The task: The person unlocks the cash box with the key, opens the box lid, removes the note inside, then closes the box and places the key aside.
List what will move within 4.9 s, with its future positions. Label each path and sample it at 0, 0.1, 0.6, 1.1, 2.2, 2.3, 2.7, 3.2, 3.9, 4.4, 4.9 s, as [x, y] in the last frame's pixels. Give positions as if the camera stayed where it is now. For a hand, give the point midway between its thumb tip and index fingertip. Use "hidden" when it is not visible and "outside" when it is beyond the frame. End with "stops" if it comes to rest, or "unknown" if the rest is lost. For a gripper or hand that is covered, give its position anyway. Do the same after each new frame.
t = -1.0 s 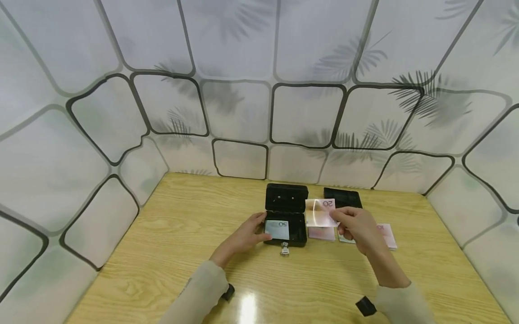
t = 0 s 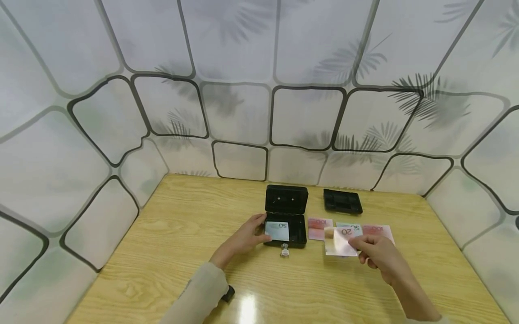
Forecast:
pink-orange 20 banknote: [341, 241] [338, 244] [327, 254] [324, 258] stops
right hand: [348, 245] [345, 247] [334, 255] [333, 260] [334, 248] [332, 245] [318, 234] [303, 226] [291, 231] [287, 231] [280, 230]

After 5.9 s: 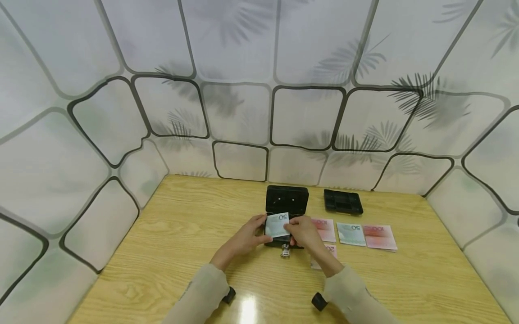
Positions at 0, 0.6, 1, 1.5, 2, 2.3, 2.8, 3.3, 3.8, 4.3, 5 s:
pale green 50 banknote: [277, 225] [280, 222] [284, 217] [289, 214] [306, 214] [314, 213] [332, 216] [351, 220] [367, 233] [372, 241] [363, 253]
right hand: [284, 228] [287, 225] [290, 220] [297, 218] [314, 218] [322, 216] [340, 219] [359, 225] [376, 235] [382, 242] [374, 253]

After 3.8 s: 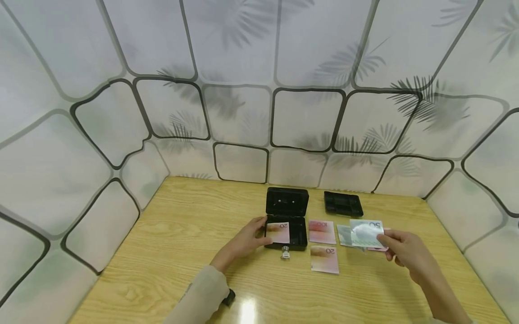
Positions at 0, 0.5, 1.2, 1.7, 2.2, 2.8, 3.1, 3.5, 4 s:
pale green 50 banknote: [367, 234] [372, 242] [364, 254] [359, 260] stops
right hand: [376, 237] [382, 243] [374, 255] [368, 261] [366, 264] [367, 265] [368, 266] [373, 253] [362, 238]

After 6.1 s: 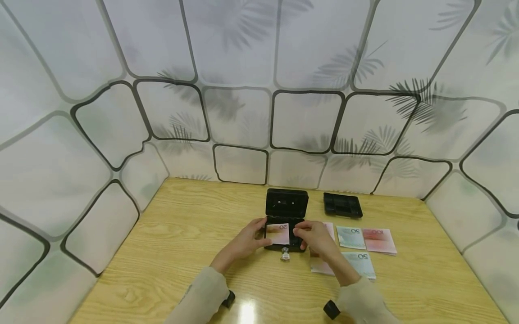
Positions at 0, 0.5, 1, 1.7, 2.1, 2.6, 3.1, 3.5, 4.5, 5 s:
pink-orange 20 banknote: [277, 234] [277, 234] [277, 233] [276, 230] [278, 228] [283, 223] [288, 217] [301, 215] [360, 220] [389, 230]
right hand: [294, 228] [291, 230] [286, 231] [281, 235] [284, 233] [289, 227] [296, 222] [310, 221] [366, 227] [394, 238]

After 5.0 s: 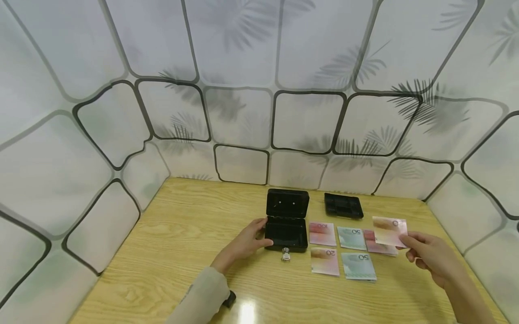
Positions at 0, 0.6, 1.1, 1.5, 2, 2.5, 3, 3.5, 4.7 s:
pink-orange 20 banknote: [390, 231] [405, 249] [399, 261] [392, 266] [392, 270] stops
right hand: [395, 239] [411, 256] [407, 266] [401, 268] [401, 272] unknown

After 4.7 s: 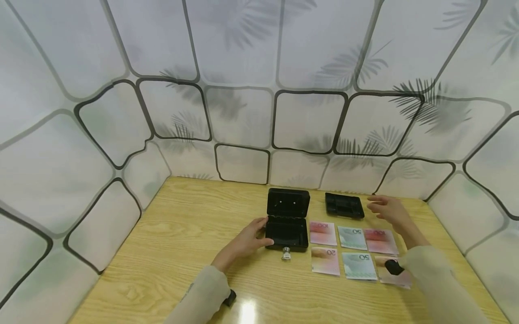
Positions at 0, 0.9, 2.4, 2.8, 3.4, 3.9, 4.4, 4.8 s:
black plastic coin tray: [345, 205] [344, 206] [343, 206] [343, 207] [348, 202] [344, 205] [332, 214] [318, 224]
right hand: [367, 201] [355, 206] [352, 209] [352, 208] [359, 204] [355, 207] [343, 215] [330, 225]

